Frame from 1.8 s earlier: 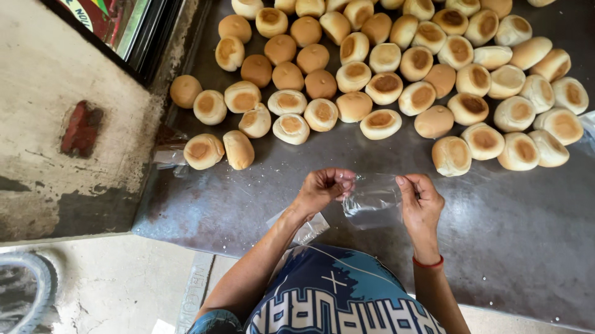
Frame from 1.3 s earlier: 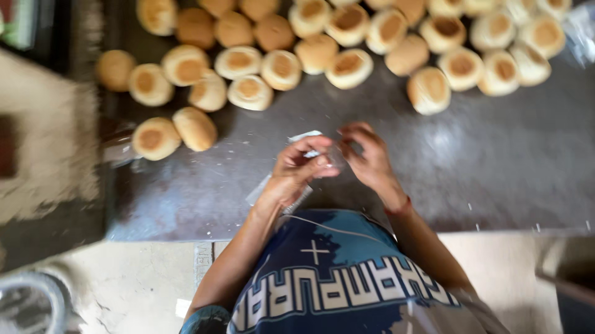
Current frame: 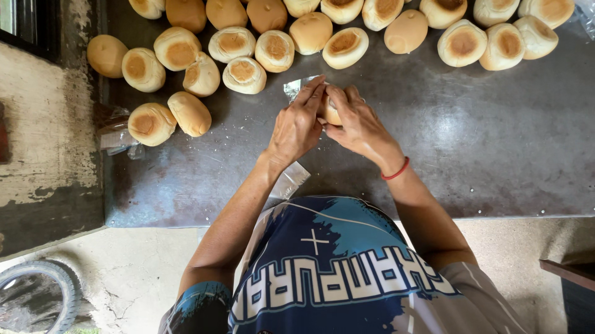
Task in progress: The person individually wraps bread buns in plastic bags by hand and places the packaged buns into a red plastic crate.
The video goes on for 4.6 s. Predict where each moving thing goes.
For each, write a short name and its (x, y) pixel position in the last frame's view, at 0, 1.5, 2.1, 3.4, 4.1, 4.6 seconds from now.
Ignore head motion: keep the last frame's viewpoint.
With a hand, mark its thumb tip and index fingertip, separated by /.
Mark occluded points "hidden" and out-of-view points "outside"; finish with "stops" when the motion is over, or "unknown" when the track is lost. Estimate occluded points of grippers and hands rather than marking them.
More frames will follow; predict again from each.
pale oval bread bun: (331, 109) (336, 143) (321, 128) hidden hidden hidden
clear plastic bag: (305, 91) (337, 140) (321, 124) hidden hidden hidden
left hand: (315, 116)/(322, 81) (320, 118)/(330, 112) (320, 105)/(323, 104) (342, 333)/(344, 325) (364, 246)/(367, 249) (383, 283)/(383, 278)
right hand: (330, 122)/(331, 84) (330, 101)/(325, 98) (327, 110)/(325, 99) (445, 119)/(447, 118) (409, 113)/(409, 110) (405, 119)/(405, 116)

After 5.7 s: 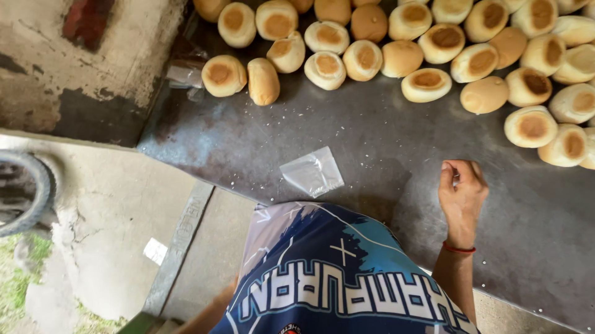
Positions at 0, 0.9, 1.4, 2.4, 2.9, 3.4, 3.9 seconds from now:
stack of clear plastic bags: (312, 173) (363, 153) (379, 146) stops
oblong golden bread bun: (263, 82) (263, 82) (263, 82) (263, 82) (263, 82) (263, 82) (260, 96)
clear plastic bag: hidden (390, 111) (386, 116) (370, 122) (383, 124) (306, 110) (198, 133)
left hand: (249, 265)/(249, 262) (366, 125)/(371, 122) (378, 119)/(386, 121) (382, 118)/(369, 85) (370, 119)/(374, 124) (322, 126)/(322, 127) (212, 137)/(195, 125)
right hand: (445, 165)/(446, 163) (426, 149)/(426, 145) (408, 116)/(405, 111) (395, 119)/(392, 117) (404, 116)/(416, 107) (338, 131)/(345, 119) (269, 115)/(240, 108)

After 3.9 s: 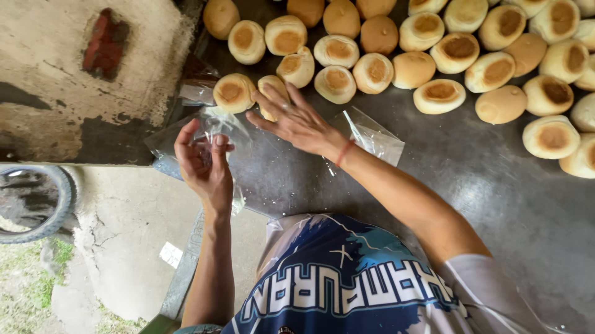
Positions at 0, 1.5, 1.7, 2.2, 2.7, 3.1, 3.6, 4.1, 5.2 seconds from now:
oblong golden bread bun: (272, 96) (345, 119) (346, 122) (356, 130) (437, 93) (394, 81) (381, 135) (385, 132) (447, 164)
clear plastic bag: (209, 133) (323, 121) (335, 116) (353, 123) (423, 86) (385, 79) (374, 126) (377, 119) (437, 160)
clear plastic bag: hidden hidden hidden (256, 135) (342, 160) (321, 145) (299, 110) (312, 157) (341, 142)
left hand: (223, 137)/(206, 125) (321, 120)/(328, 76) (318, 128)/(336, 88) (340, 123)/(345, 101) (372, 105)/(370, 94) (377, 88)/(382, 97) (387, 113)/(391, 100) (386, 116)/(384, 104) (368, 120)/(369, 101)
right hand: (280, 114)/(251, 106) (333, 137)/(349, 105) (337, 138)/(341, 94) (377, 133)/(381, 129) (418, 128)/(417, 121) (379, 117)/(381, 114) (393, 101)/(390, 102) (393, 110)/(392, 101) (479, 177)/(481, 176)

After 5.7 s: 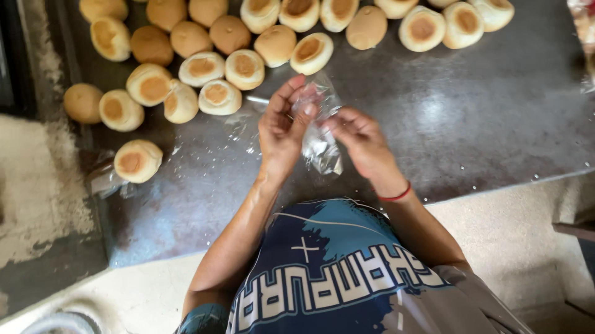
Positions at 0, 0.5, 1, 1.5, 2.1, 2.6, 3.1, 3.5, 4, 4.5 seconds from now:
round toasted bread bun: (138, 161) (138, 161) (138, 161) (138, 161) (155, 140) (209, 120) (226, 125) (252, 98) (244, 112) (237, 134)
clear plastic bag: (320, 125) (319, 124) (248, 148) (187, 201) (204, 175) (255, 197) (226, 180) (211, 152) (241, 143) (230, 147)
left hand: (311, 109)/(301, 83) (295, 124)/(287, 109) (226, 162)/(216, 152) (163, 222)/(159, 216) (195, 196)/(181, 180) (220, 183)/(224, 174) (204, 154)/(202, 150) (210, 143)/(208, 122) (224, 154)/(227, 139) (233, 155)/(218, 122)
right hand: (330, 123)/(326, 120) (338, 115)/(354, 103) (257, 138)/(262, 130) (190, 180)/(176, 160) (171, 145)/(162, 111) (228, 128)/(221, 90) (247, 122)/(231, 113) (275, 107)/(267, 84) (265, 112)/(249, 96) (252, 153)/(229, 120)

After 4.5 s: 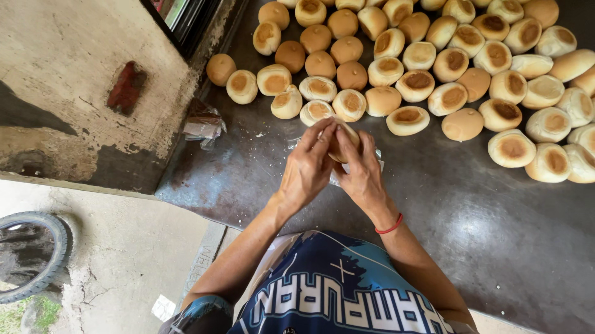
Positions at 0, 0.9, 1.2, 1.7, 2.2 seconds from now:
round toasted bread bun: (342, 141) (357, 180) (392, 67) (358, 150) (360, 148)
clear plastic bag: (325, 148) (355, 172) (394, 67) (358, 147) (361, 137)
left hand: (325, 156)/(333, 124) (340, 170)/(344, 157) (361, 119)/(364, 114) (355, 125)/(357, 125) (360, 127)/(357, 121)
right hand: (334, 163)/(338, 126) (371, 154)/(371, 156) (411, 124)/(410, 122) (363, 133)/(362, 130) (368, 133)/(365, 125)

